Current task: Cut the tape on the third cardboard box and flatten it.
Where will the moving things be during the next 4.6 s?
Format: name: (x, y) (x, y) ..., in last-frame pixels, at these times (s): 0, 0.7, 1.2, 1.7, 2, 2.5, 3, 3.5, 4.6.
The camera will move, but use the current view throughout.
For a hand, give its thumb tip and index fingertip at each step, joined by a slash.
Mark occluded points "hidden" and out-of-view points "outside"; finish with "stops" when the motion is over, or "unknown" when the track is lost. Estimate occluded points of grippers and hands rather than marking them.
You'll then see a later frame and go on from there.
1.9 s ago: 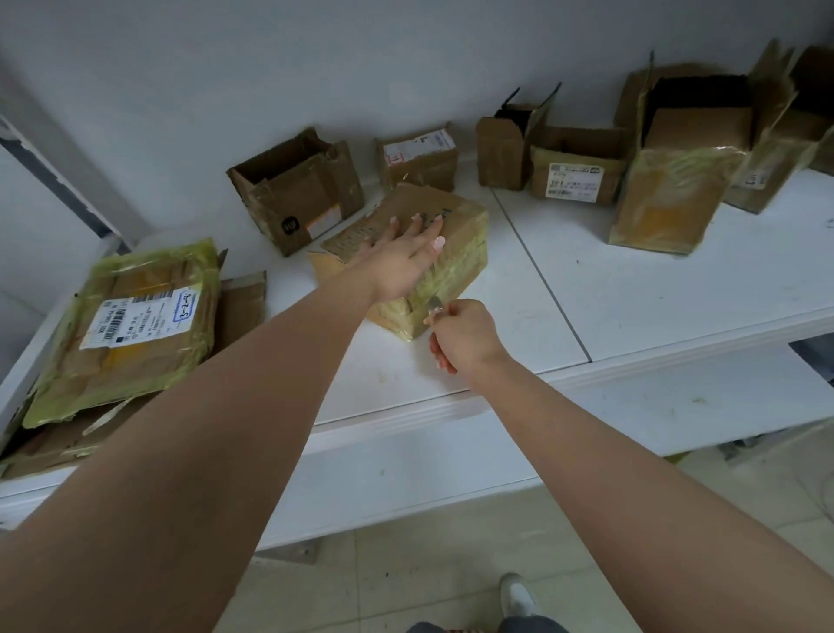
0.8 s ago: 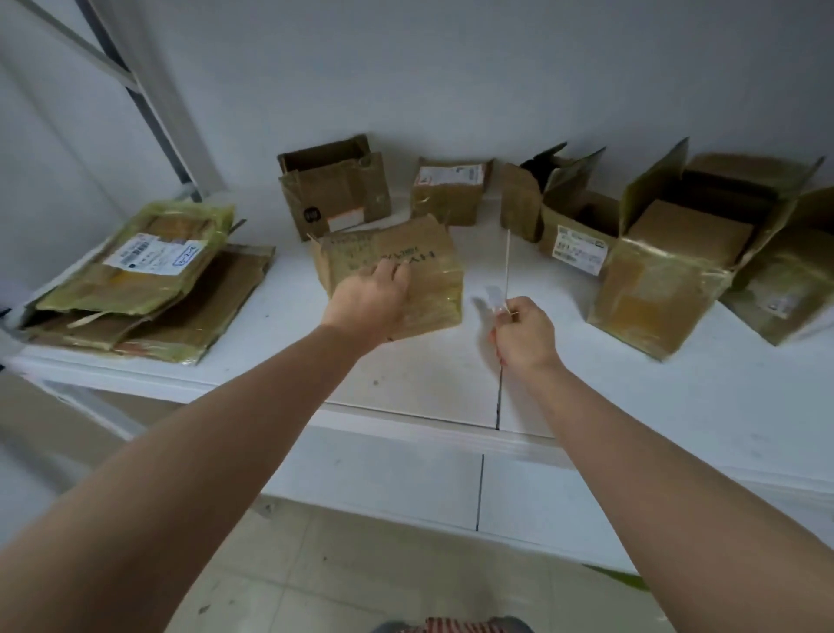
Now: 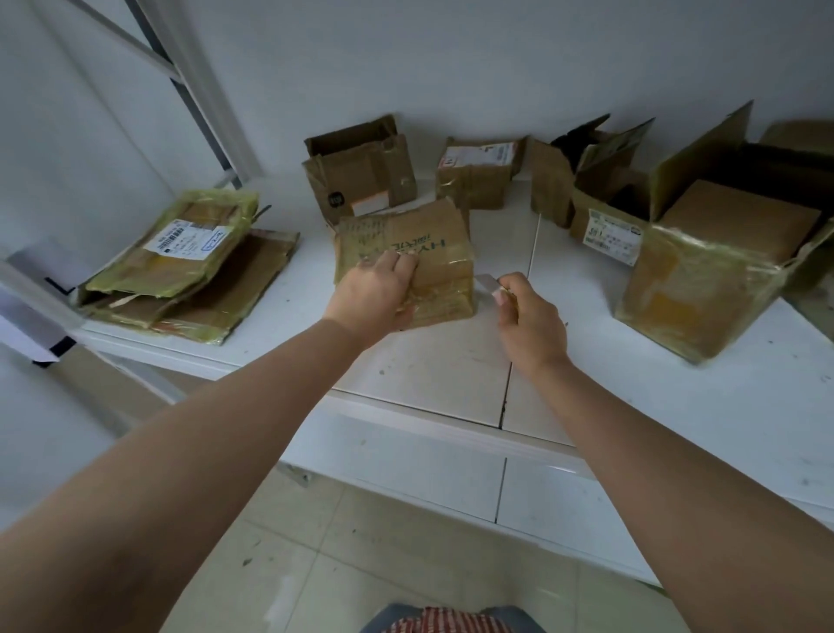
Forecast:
yellow utility knife: (496, 291) (494, 307) (515, 292) (483, 328) (474, 320) (472, 315) (472, 331) (526, 320) (461, 293)
left hand: (397, 318)/(400, 272) (415, 298)/(410, 243) (370, 288)/(363, 272) (422, 293)/(417, 272) (432, 281)/(423, 266) (434, 278)/(422, 268) (441, 286)/(420, 271) (424, 289)/(422, 273) (396, 316)/(386, 270)
right hand: (503, 292)/(497, 294) (513, 317)/(505, 308) (523, 304)/(522, 293) (484, 330)/(487, 326) (477, 326)/(481, 320) (476, 327)/(479, 320) (482, 342)/(481, 327) (523, 331)/(529, 320) (435, 306)/(457, 247)

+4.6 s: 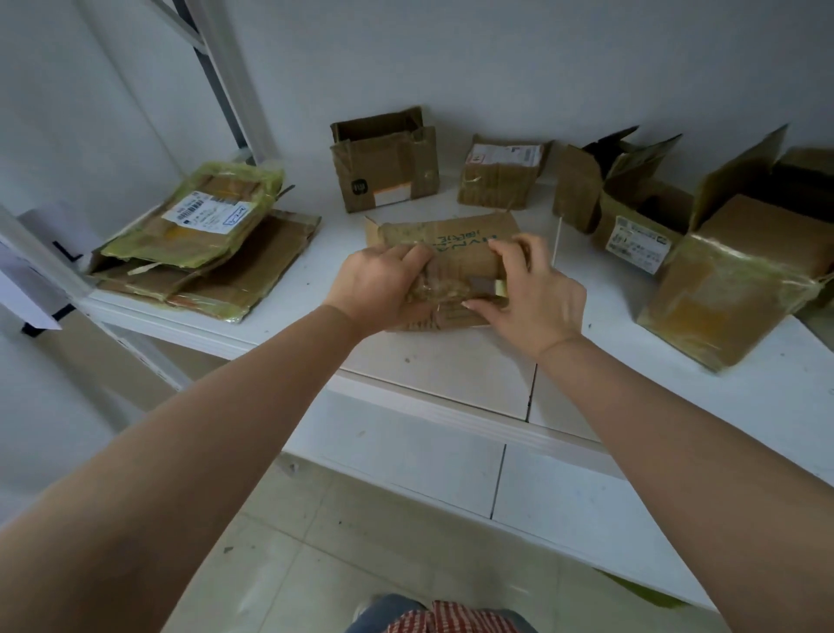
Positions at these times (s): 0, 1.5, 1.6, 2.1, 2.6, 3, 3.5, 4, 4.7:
brown cardboard box printed HYNA: (443, 270) (440, 265) (441, 265) (450, 270) (446, 267) (445, 277) (444, 268) (446, 266) (454, 289)
yellow utility knife: (495, 287) (491, 308) (479, 327) (483, 355) (458, 344) (456, 361) (523, 295) (496, 276) (544, 291)
left hand: (427, 306)/(420, 259) (418, 279)/(435, 246) (418, 281)/(435, 248) (416, 317)/(441, 247) (409, 327)/(437, 248) (407, 366)/(430, 250) (432, 296)/(423, 252) (428, 295)/(418, 251) (403, 324)/(414, 235)
right hand: (469, 298)/(494, 242) (471, 309)/(478, 297) (463, 326)/(459, 290) (472, 353)/(457, 334) (446, 346)/(430, 322) (443, 359)/(436, 349) (490, 287)/(541, 263) (475, 282)/(526, 266) (528, 296)/(529, 256)

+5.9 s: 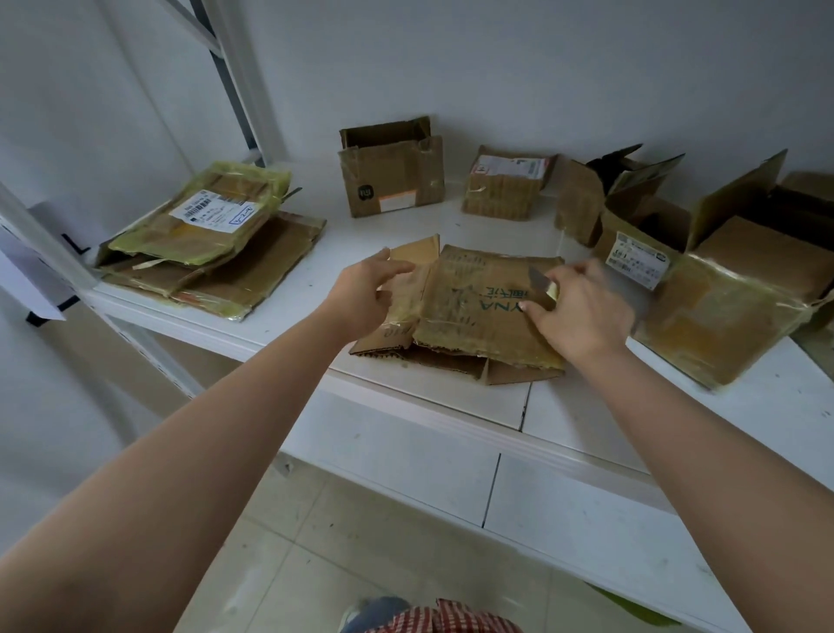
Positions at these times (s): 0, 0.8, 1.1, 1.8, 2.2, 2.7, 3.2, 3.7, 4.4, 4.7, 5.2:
brown cardboard box printed HYNA: (467, 311) (472, 327) (470, 330) (472, 327) (467, 332) (401, 284) (188, 153) (173, 176) (218, 233) (216, 244) (219, 251)
yellow utility knife: (547, 287) (515, 315) (504, 313) (507, 315) (515, 324) (470, 290) (286, 165) (230, 189) (246, 251) stops
left hand: (376, 292)/(408, 262) (469, 310)/(455, 267) (479, 321)/(460, 273) (471, 314)/(461, 281) (427, 316)/(374, 287) (352, 257)/(304, 226) (100, 134)/(58, 96) (131, 140)/(122, 140) (200, 230)/(182, 190) (215, 243)/(216, 211) (206, 242)/(223, 224)
right hand: (522, 295)/(546, 273) (510, 313)/(517, 274) (506, 313)/(512, 275) (509, 320)/(506, 281) (524, 337)/(539, 300) (471, 292)/(476, 257) (281, 159)/(285, 117) (216, 178)/(240, 146) (246, 252)/(242, 217) (234, 251)/(237, 224) (238, 251)/(246, 229)

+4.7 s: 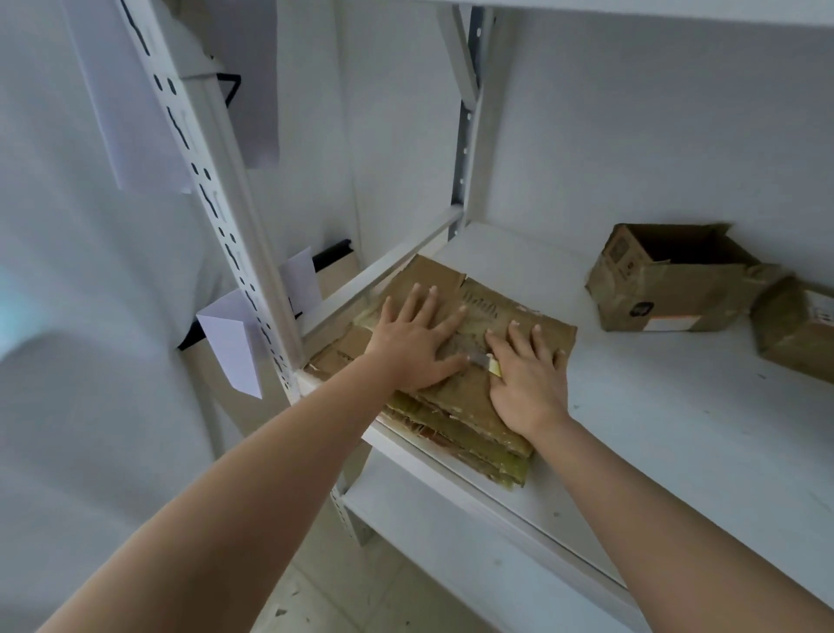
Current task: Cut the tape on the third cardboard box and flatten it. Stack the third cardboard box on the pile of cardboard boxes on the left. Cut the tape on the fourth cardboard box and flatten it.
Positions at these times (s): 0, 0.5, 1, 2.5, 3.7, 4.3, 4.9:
brown cardboard box printed HYNA: (467, 350) (463, 355) (467, 354) (515, 344) stops
yellow utility knife: (490, 364) (487, 361) (501, 366) outside outside outside outside
tall cardboard box with yellow tape and orange patch: outside outside outside outside outside outside (824, 507)
left hand: (472, 353)/(466, 303) (466, 352)/(462, 316) (465, 346)/(456, 322) outside outside outside outside/(798, 394)
right hand: (488, 364)/(488, 324) (485, 361)/(489, 328) (507, 375)/(508, 348) outside outside outside outside

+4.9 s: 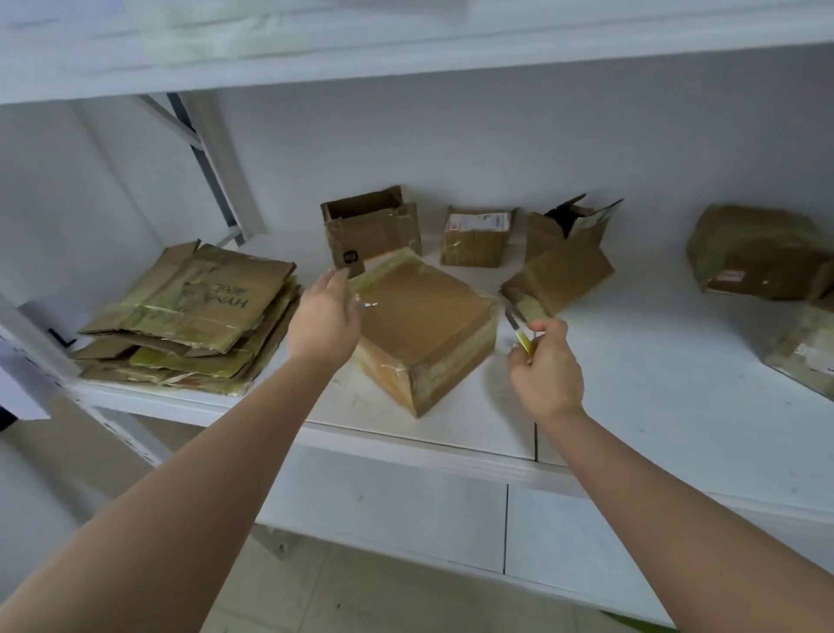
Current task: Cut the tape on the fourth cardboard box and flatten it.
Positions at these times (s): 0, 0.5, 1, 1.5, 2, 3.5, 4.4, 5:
yellow utility knife: (523, 337) (511, 344) (508, 327) (498, 332) (476, 366) (521, 361) (501, 367) (497, 371)
tall cardboard box with yellow tape and orange patch: (417, 329) (422, 327) (426, 322) (426, 322) (424, 322) (441, 327) (441, 315) (436, 313)
left hand: (354, 291)/(341, 264) (456, 334)/(463, 293) (464, 315)/(465, 289) (461, 304)/(464, 284) (462, 304)/(462, 283) (446, 351)/(467, 310) (452, 305)/(450, 290) (462, 324)/(460, 299)
right hand: (519, 345)/(531, 326) (514, 346)/(507, 354) (512, 331)/(504, 341) (502, 343)/(489, 351) (475, 369)/(470, 379) (533, 362)/(527, 362) (508, 373)/(507, 365) (504, 377)/(504, 372)

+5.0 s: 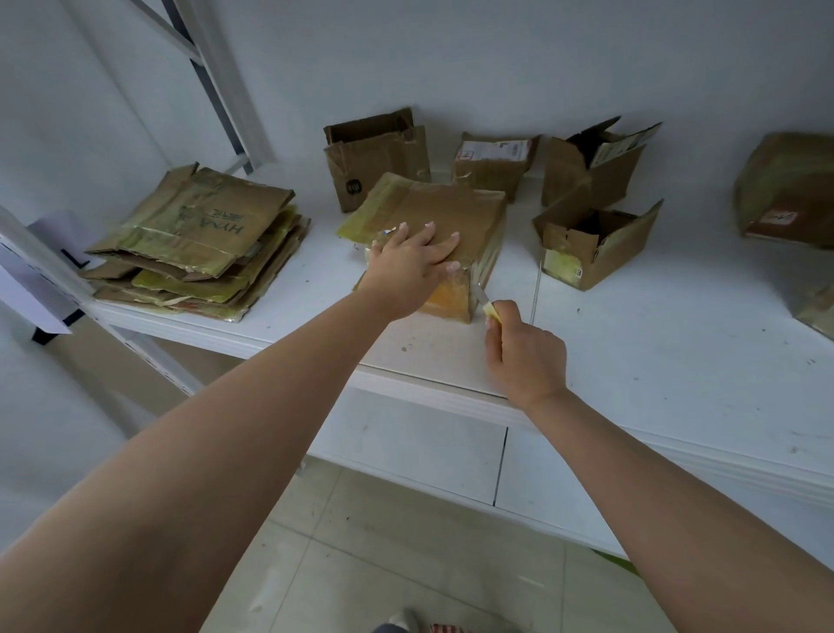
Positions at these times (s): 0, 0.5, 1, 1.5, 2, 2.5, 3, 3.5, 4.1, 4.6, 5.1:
yellow utility knife: (489, 309) (483, 317) (523, 301) (501, 290) (481, 279) (479, 254) (456, 222) (487, 266) (410, 289) (406, 285) (463, 279)
tall cardboard box with yellow tape and orange patch: (427, 245) (428, 246) (438, 246) (435, 247) (436, 247) (431, 239) (426, 227) stops
left hand: (453, 257)/(456, 231) (468, 257)/(455, 231) (453, 275)/(446, 228) (419, 306)/(413, 239) (421, 293)/(410, 246) (420, 261)/(404, 221) (411, 225)/(395, 184) (423, 267)/(424, 217) (407, 246)/(418, 217) stops
right hand: (494, 316)/(497, 311) (494, 332)/(492, 323) (525, 317)/(527, 305) (464, 294)/(468, 236) (475, 299)/(481, 254) (460, 256)/(473, 199) (447, 228)/(468, 178) (471, 277)/(502, 235) (429, 299)/(429, 294) (438, 303)/(428, 292) (504, 314)/(482, 293)

